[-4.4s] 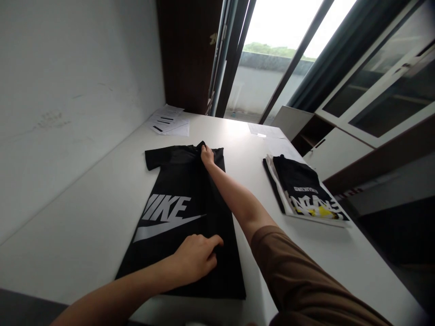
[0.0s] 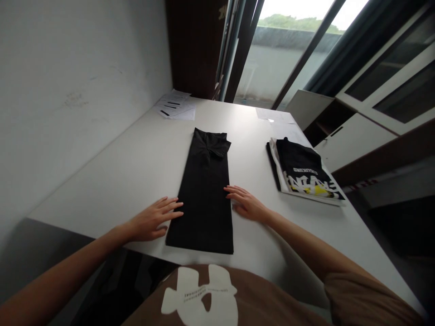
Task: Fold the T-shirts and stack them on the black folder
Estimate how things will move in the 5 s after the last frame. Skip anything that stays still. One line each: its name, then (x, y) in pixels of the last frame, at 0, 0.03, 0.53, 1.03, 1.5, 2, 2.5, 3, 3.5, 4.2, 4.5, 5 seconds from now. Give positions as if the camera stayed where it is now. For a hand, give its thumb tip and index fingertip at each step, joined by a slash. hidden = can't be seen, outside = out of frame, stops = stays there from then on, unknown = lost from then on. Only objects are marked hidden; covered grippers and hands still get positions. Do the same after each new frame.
black Nike T-shirt: (205, 190) (205, 190) (206, 189) (211, 199) (213, 207) (215, 201) (209, 175) (211, 167) (221, 163) stops
left hand: (163, 225)/(184, 215) (165, 225)/(185, 215) (174, 222)/(194, 217) (183, 239)/(200, 234) (184, 245)/(199, 245) (188, 173)/(195, 178) (195, 144)/(194, 149) (199, 151)/(198, 144) (201, 156)/(197, 148) (225, 219)/(237, 205) (225, 217)/(236, 208) (229, 213)/(239, 203)
right hand: (235, 207)/(224, 198) (236, 213)/(224, 202) (221, 232)/(205, 218) (235, 241)/(214, 234) (233, 252)/(222, 254) (228, 174)/(220, 179) (218, 147)/(216, 150) (215, 149)/(214, 146) (212, 154)/(216, 146) (207, 166)/(202, 157) (217, 161)/(215, 151) (220, 163)/(216, 153)

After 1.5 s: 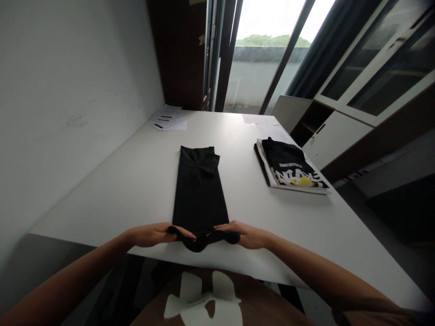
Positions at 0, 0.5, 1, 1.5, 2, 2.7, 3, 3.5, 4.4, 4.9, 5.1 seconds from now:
black Nike T-shirt: (200, 197) (201, 191) (199, 175) (200, 167) (207, 162) stops
left hand: (178, 236)/(193, 237) (180, 174)/(187, 179) (187, 151)/(186, 155) (192, 157)/(190, 151) (193, 161)/(190, 155) (218, 215)/(229, 201) (218, 213)/(228, 204) (221, 209)/(230, 199) (205, 209)/(214, 189) (214, 209)/(219, 192) (220, 204)/(226, 189)
right hand: (224, 240)/(215, 244) (216, 172)/(210, 178) (208, 151)/(207, 154) (206, 153)/(205, 151) (204, 159)/(208, 151) (200, 169)/(194, 162) (209, 164)/(206, 156) (212, 165)/(207, 157) (193, 156)/(191, 148) (204, 153)/(205, 147) (214, 154)/(214, 148)

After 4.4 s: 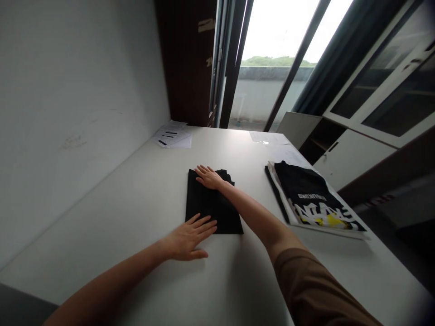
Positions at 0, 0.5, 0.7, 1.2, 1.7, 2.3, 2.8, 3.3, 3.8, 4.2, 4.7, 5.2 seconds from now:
black Nike T-shirt: (213, 202) (213, 202) (213, 202) (213, 202) (219, 201) (214, 205) (218, 209) (223, 211) (229, 208) (288, 190) (311, 193) (314, 196)
left hand: (209, 258)/(220, 228) (219, 259)/(227, 233) (227, 250)/(234, 229) (237, 267)/(251, 242) (210, 204)/(212, 195) (200, 199)/(197, 183) (208, 197)/(207, 183) (213, 213)/(214, 208) (227, 235)/(226, 237) (226, 238)/(229, 241) stops
right hand: (196, 180)/(193, 171) (208, 176)/(210, 168) (219, 179)/(219, 170) (222, 190)/(220, 179) (236, 178)/(236, 180) (228, 199)/(232, 185) (221, 196)/(216, 197) (217, 195)/(219, 200) (224, 194)/(220, 190) (279, 175)/(276, 170) (319, 176)/(316, 175) (327, 184)/(329, 178)

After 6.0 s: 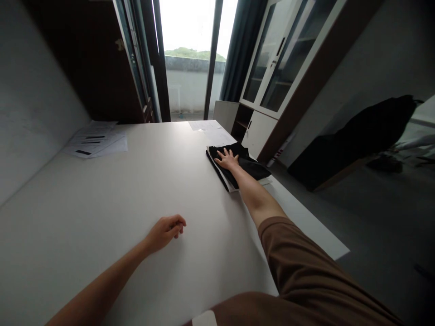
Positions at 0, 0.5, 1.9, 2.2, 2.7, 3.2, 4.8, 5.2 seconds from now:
left hand: (180, 226)/(184, 228) (180, 226)/(184, 228) (182, 224)/(184, 228) (181, 225)/(184, 227) (181, 226)/(184, 227) (153, 205)/(153, 196) unknown
right hand: (214, 159)/(218, 151) (230, 167)/(236, 158) (227, 162)/(232, 154) (226, 157)/(233, 149) (219, 159)/(223, 152) (180, 202)/(177, 189) unknown

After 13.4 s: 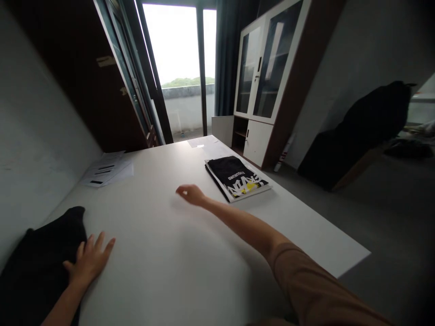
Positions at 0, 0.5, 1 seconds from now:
black T-shirt with white and yellow print: (237, 176) (238, 174) (127, 227)
left hand: (114, 242)/(107, 233) (80, 256)/(75, 247) (79, 213)/(84, 209)
right hand: (180, 193)/(177, 194) (220, 162)/(220, 165) (112, 282)/(107, 285)

